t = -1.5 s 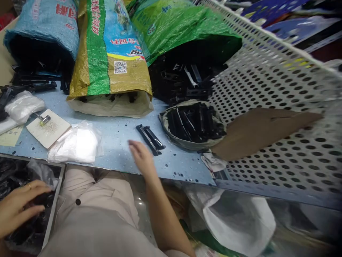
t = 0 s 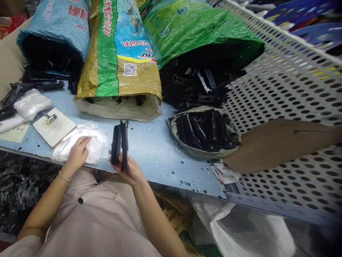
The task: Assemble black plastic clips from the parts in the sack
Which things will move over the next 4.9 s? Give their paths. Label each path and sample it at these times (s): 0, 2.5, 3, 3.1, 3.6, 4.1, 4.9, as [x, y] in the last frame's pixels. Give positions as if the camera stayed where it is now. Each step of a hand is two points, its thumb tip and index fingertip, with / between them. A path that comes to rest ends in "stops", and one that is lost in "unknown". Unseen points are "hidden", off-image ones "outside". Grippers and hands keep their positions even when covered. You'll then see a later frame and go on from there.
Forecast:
bunch of black plastic parts: hidden [122, 116] [119, 152] [112, 155] [112, 161] [120, 160] [114, 142]
left hand: [85, 148]/[92, 138] [109, 99]/[109, 98] [125, 152]/[124, 150] [119, 159]/[117, 154] [112, 159]/[115, 160] [122, 150]/[123, 149] [118, 136]/[116, 129]

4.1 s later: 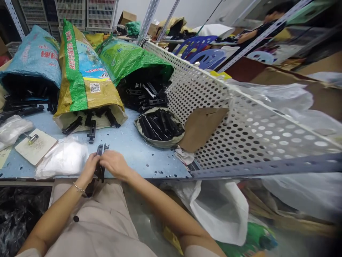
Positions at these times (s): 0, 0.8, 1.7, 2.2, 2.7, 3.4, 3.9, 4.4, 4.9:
bunch of black plastic parts: [99, 164] [91, 149] [100, 159] [94, 154] [87, 149] [94, 162] [91, 156] [88, 160] [86, 161]
left hand: [101, 156]/[103, 155] [92, 143]/[92, 138] [96, 151]/[95, 144] unknown
right hand: [98, 158]/[101, 159] [100, 139]/[101, 144] [112, 121]/[114, 119] [101, 140]/[99, 145] [90, 162]/[96, 166] [88, 133]/[85, 129] [95, 137]/[96, 145] [95, 148]/[100, 148] [93, 145]/[97, 147]

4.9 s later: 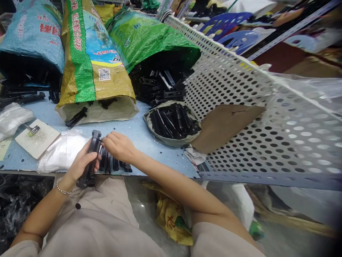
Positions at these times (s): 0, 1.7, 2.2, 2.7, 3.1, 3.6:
bunch of black plastic parts: [91, 158] [98, 149] stops
black plastic clip set: [77, 117] [77, 117] [77, 117] [77, 117] [83, 114] [79, 118]
black plastic clip set: hidden hidden hidden hidden [121, 150] [127, 146]
black plastic clip set: hidden [129, 140] [129, 140] [129, 140] [130, 144] [137, 141]
right hand: [101, 143]/[104, 144] [119, 144]/[116, 141] [119, 146]/[116, 145] [120, 146]/[117, 145] [134, 146]/[130, 143] [131, 147]/[135, 139]

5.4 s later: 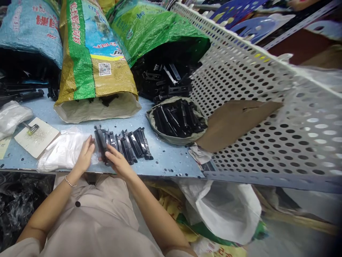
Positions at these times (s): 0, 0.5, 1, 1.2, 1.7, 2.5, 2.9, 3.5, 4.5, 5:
black plastic clip set: [102, 145] [109, 143] [110, 139] [96, 143] [99, 160] hidden hidden hidden hidden hidden
black plastic clip set: [112, 145] [112, 145] [112, 145] [112, 145] [112, 145] [109, 145] [109, 143] [100, 145] [101, 155] hidden
right hand: [103, 152]/[101, 143] [113, 151]/[108, 148] [111, 149]/[109, 142] [104, 150]/[100, 147] [106, 160]/[97, 169] [113, 152]/[116, 142] [113, 150]/[115, 144] [104, 153]/[102, 152] [102, 165]/[101, 166] [127, 155]/[130, 149]

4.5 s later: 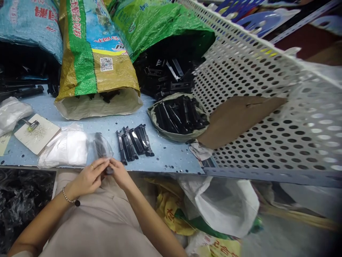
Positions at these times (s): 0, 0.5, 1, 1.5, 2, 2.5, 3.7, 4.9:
black plastic clip set: [125, 145] [124, 145] [112, 145] [85, 140] [85, 156] [35, 188] hidden hidden
black plastic clip set: [136, 141] [136, 141] [136, 141] [136, 141] [136, 141] [136, 141] [86, 141] [94, 156]
small clear plastic bag: hidden hidden [77, 146] [75, 146] [75, 146] [42, 180] hidden hidden
left hand: [101, 174]/[111, 160] [46, 188]/[49, 183] [79, 146]/[78, 149] [69, 149]/[73, 146] [73, 157]/[80, 146] [49, 204]/[58, 190] [71, 146]/[71, 149] [71, 150]/[75, 140]
right hand: [104, 162]/[103, 162] [128, 152]/[131, 146] [115, 150]/[113, 146] [88, 147]/[89, 147] [90, 159]/[87, 163] [106, 156]/[103, 148] [90, 146]/[89, 146] [99, 159]/[93, 159]

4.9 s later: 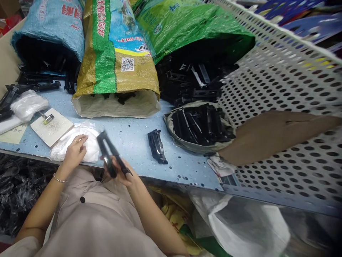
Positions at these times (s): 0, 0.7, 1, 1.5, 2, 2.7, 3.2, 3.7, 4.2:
black plastic clip set: [112, 154] [41, 188] hidden hidden hidden hidden hidden hidden hidden
black plastic clip set: [157, 146] [157, 146] [140, 140] [132, 155] [99, 141] [104, 156] [68, 166] hidden hidden
small clear plastic bag: [89, 143] [44, 187] hidden hidden hidden hidden hidden hidden hidden
small clear plastic bag: hidden hidden hidden [89, 141] [86, 142] [87, 142] [68, 161] [70, 170] hidden
left hand: [83, 146]/[87, 137] [42, 188]/[49, 179] [69, 168]/[71, 164] [90, 145]/[88, 147] [89, 144]/[86, 143] [85, 144]/[88, 135] [66, 185]/[81, 177] [64, 170]/[67, 162] [81, 151]/[86, 147]
right hand: [110, 158]/[103, 158] [136, 147]/[135, 141] [147, 148]/[142, 140] [133, 158]/[136, 156] [101, 151]/[100, 148] [106, 163]/[102, 161] [78, 175]/[73, 175] [72, 171]/[70, 162] [87, 148]/[86, 139]

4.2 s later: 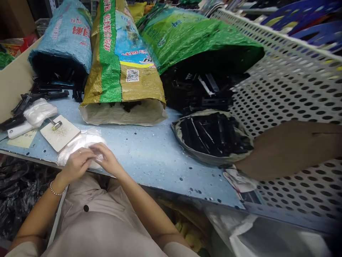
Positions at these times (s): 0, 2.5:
left hand: [87, 157]/[92, 153] [117, 102]/[114, 103]
right hand: [93, 154]/[93, 146] [128, 109]/[129, 106]

